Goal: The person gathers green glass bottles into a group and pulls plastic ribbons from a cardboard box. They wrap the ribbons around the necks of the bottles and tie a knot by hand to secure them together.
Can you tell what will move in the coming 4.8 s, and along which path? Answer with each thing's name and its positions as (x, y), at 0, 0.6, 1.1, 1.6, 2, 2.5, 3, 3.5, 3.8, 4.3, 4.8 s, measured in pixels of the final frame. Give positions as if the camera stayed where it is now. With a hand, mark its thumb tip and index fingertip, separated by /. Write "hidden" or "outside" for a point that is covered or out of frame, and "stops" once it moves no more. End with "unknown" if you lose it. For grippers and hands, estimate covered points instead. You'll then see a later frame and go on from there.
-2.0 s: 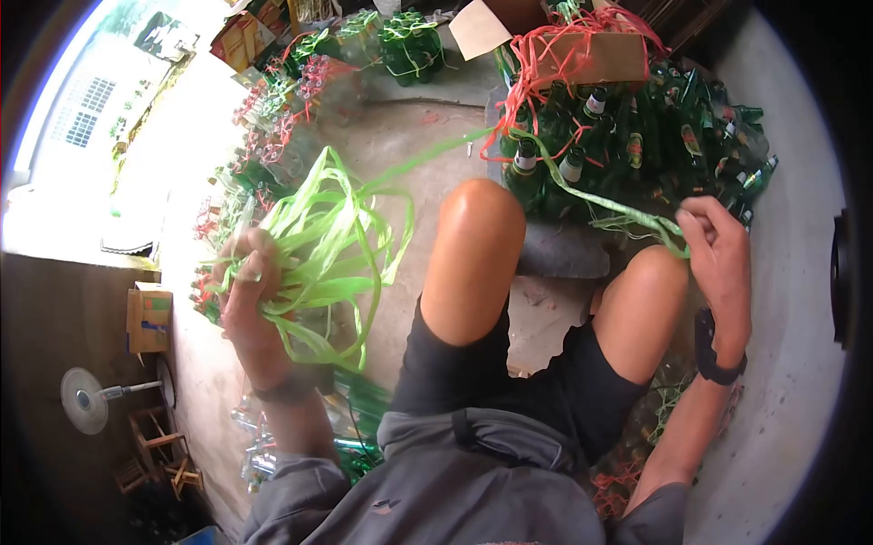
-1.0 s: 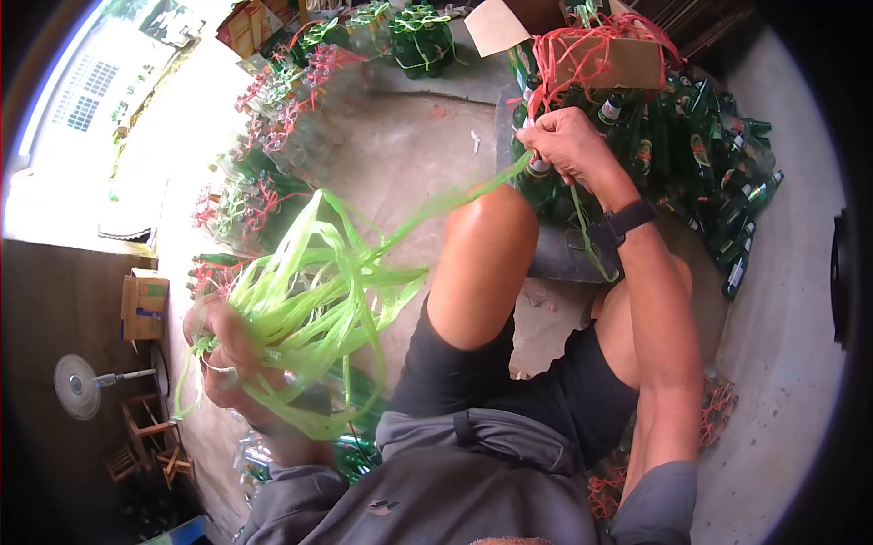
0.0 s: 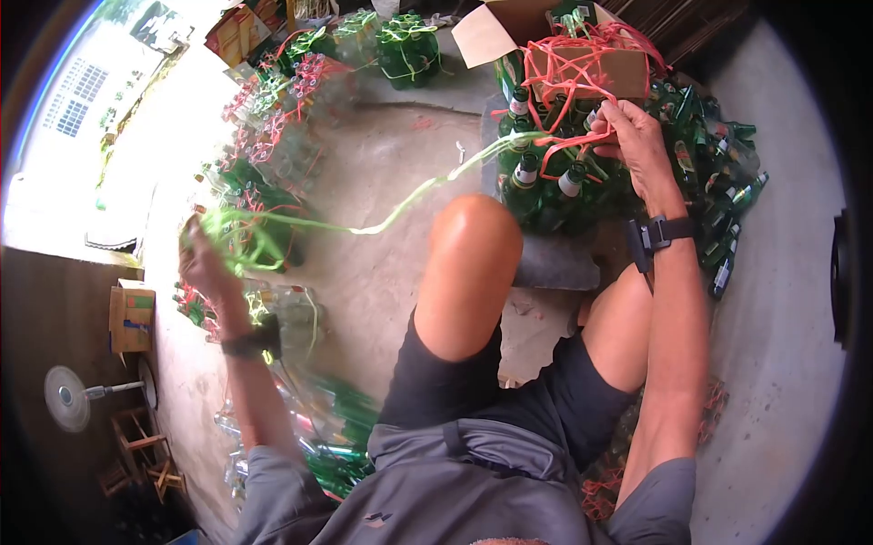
green plastic ribbon: (243, 238) (454, 196) (488, 191) (441, 203) (392, 251) (398, 283) (412, 298) (415, 304) (415, 300) (408, 298) (363, 261)
bunch of red plastic ribbons: (573, 79) (571, 79) (564, 76) (562, 63) (559, 51) (572, 44) (571, 40) (561, 29) (563, 11) (570, 37) (570, 37)
left hand: (195, 224)/(193, 215) (466, 186)/(465, 170) (497, 195)/(495, 187) (450, 191)/(450, 197) (383, 236)/(386, 244) (386, 281)/(389, 289) (404, 303)/(409, 308) (407, 307)/(413, 316) (408, 309)/(412, 316) (401, 302)/(406, 309) (342, 256)/(347, 257)
right hand: (605, 101)/(597, 114) (609, 105)/(596, 116) (606, 105)/(593, 118) (604, 105)/(594, 119) (585, 21)/(586, 39) (591, 51)/(607, 71) (559, 81)/(580, 89) (576, 26)/(578, 34) outside (609, 45)/(610, 52) (653, 130)/(652, 130)

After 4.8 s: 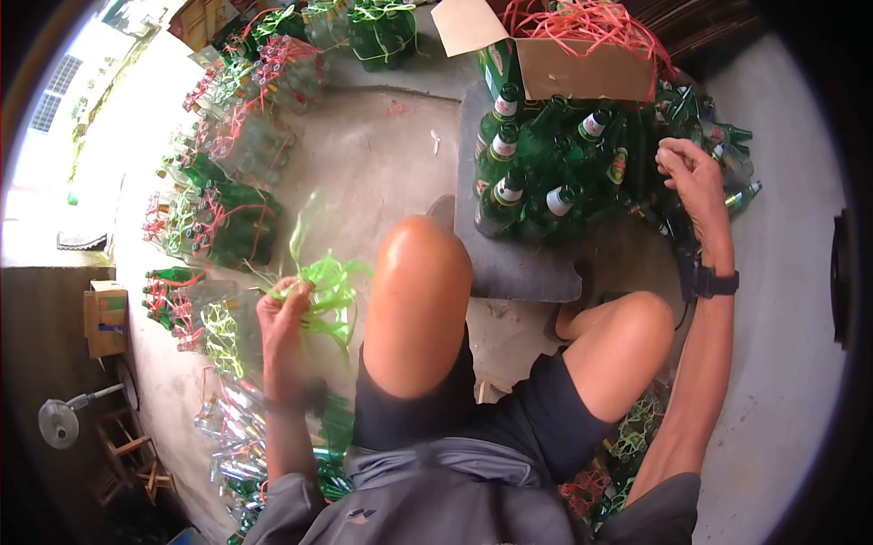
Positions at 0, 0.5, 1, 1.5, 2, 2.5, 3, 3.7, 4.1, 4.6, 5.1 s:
green plastic ribbon: (325, 289) (326, 260) (541, 269) (654, 390) (607, 378) (616, 366) (566, 343) (677, 333) (648, 320) (707, 351) (664, 351)
left hand: (302, 286)/(308, 285) (246, 251)/(253, 230) (457, 291)/(472, 199) (660, 382)/(653, 368) (613, 383)/(613, 372) (613, 385)/(607, 366) (562, 333)/(562, 308) (692, 327)/(704, 310) (605, 303)/(621, 265) (674, 388)/(705, 392) (583, 375)/(593, 361)
right hand: (662, 150)/(659, 148) (629, 336)/(636, 318) (586, 407)/(597, 394) (609, 423)/(620, 416) (629, 392)/(640, 373) (669, 375)/(663, 366) (763, 385)/(759, 364) (746, 412)/(745, 389) (731, 415)/(731, 396) (709, 368)/(714, 361) (608, 383)/(618, 388)

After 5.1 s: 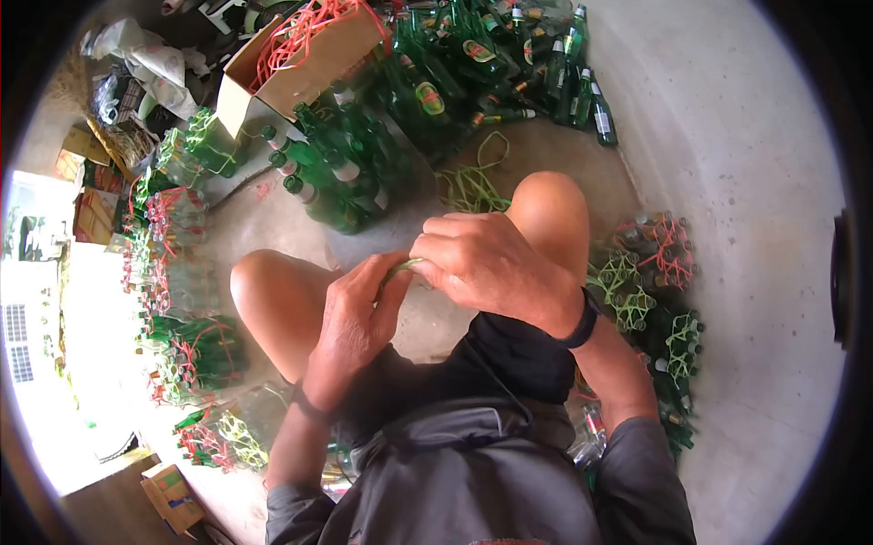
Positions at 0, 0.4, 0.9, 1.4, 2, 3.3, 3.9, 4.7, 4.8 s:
green plastic ribbon: (471, 198) (413, 237) (357, 161) (350, 126) (422, 150) (524, 321) (337, 141) (309, 89) (318, 96)
left hand: (404, 275)/(405, 259) (371, 265)/(378, 267) (282, 204)/(295, 202) (255, 171)/(264, 172) (310, 173)/(323, 175) (432, 232)/(438, 238) (215, 172)/(228, 165) (249, 176)/(258, 176) (259, 185)/(266, 186)
right hand: (425, 266)/(442, 263) (430, 235)/(437, 234) (418, 139)/(430, 139) (453, 96)/(463, 109) (628, 167)/(630, 181) (615, 444)/(625, 426) (465, 11)/(492, 51) (398, 75)/(409, 89) (406, 94)/(418, 107)

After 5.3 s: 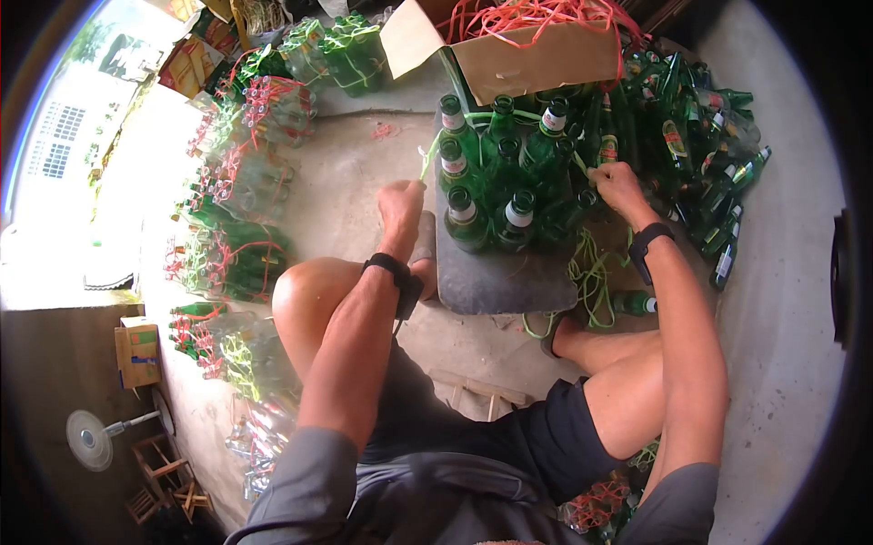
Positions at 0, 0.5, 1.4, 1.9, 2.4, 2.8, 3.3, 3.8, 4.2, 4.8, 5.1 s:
green plastic ribbon: (525, 119) (586, 266) (586, 298) (578, 263) (574, 268) (564, 276) (552, 281) (547, 278) (548, 274) (554, 275) (556, 274)
left hand: (419, 186)/(418, 192) (426, 203)/(424, 216) (456, 250)/(456, 257) (470, 259)/(474, 262) (503, 275)/(511, 278) (527, 297)/(542, 284) (542, 286)/(546, 285) (540, 281)/(547, 279) (545, 276)/(551, 279) (547, 273)/(555, 279) (549, 270)/(558, 277)
right hand: (587, 171)/(593, 182) (572, 197)/(576, 195) (572, 249)/(574, 248) (549, 264)/(554, 269) (544, 285)/(550, 288) (550, 296)/(555, 302) (543, 305)/(548, 310) (538, 304)/(540, 310) (531, 303)/(533, 309) (534, 324)/(533, 330) (560, 294)/(559, 278)

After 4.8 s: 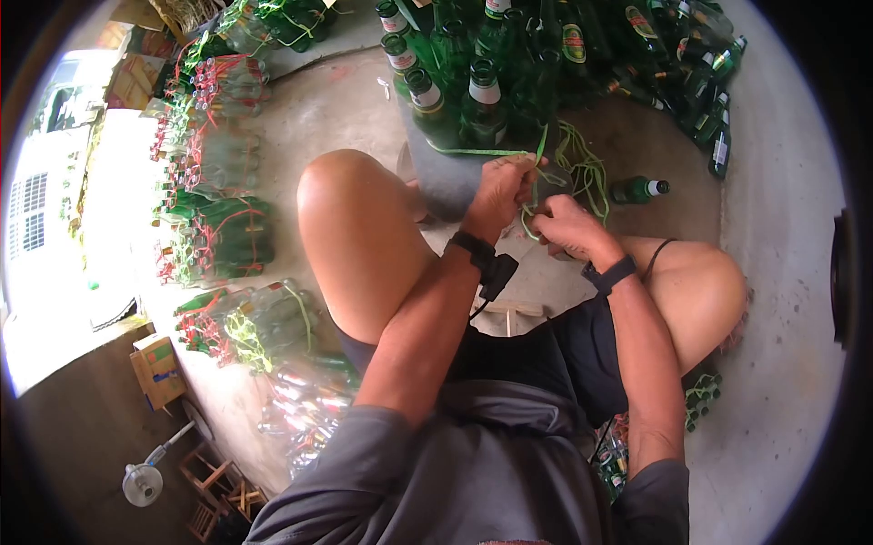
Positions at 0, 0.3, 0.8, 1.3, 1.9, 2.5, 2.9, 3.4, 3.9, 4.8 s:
green plastic ribbon: (542, 161) (543, 160) (543, 157) (540, 148) (541, 142) (549, 139) (550, 136) (548, 136) (543, 139) (544, 149)
left hand: (532, 159)/(543, 165) (534, 154)/(546, 161) (536, 156)/(543, 158) (522, 146)/(523, 141) (527, 147)/(530, 143) (532, 141)/(533, 154) stops
right hand: (532, 217)/(533, 225) (552, 180)/(549, 166) (550, 173)/(547, 182) (564, 146)/(560, 156) (560, 128)/(554, 141) (575, 118)/(560, 128) (558, 145)/(555, 145) (543, 142)/(543, 149) (546, 145)/(538, 150) (550, 155)/(547, 146)

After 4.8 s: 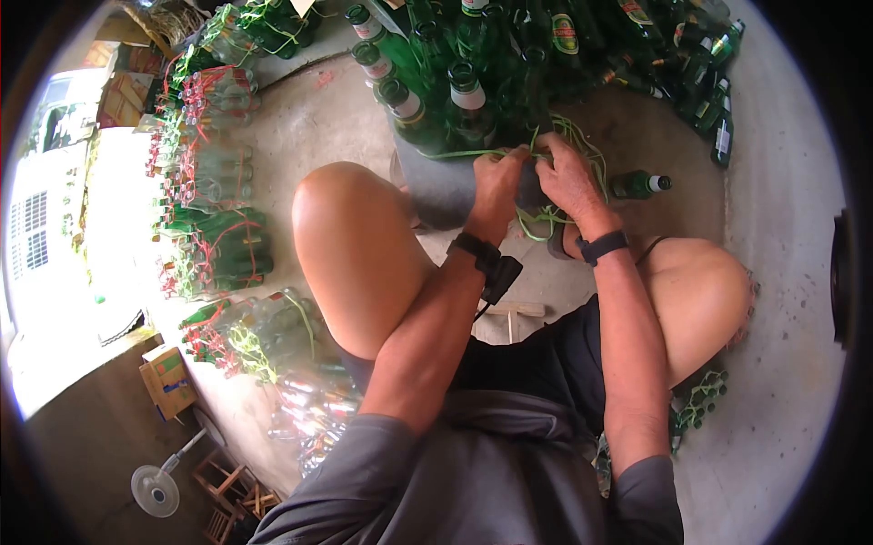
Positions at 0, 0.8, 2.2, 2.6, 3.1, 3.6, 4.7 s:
left hand: (525, 147)/(527, 160) (514, 142)/(507, 154) (515, 145)/(515, 150) (517, 144)/(518, 148) (531, 154)/(534, 156) (527, 156)/(527, 171) (510, 158)/(516, 163)
right hand: (543, 156)/(539, 147) (542, 133)/(545, 139) (547, 137)/(550, 145) (547, 144)/(545, 149) (547, 175)/(546, 186) (526, 148)/(526, 155) (523, 151)/(523, 159)

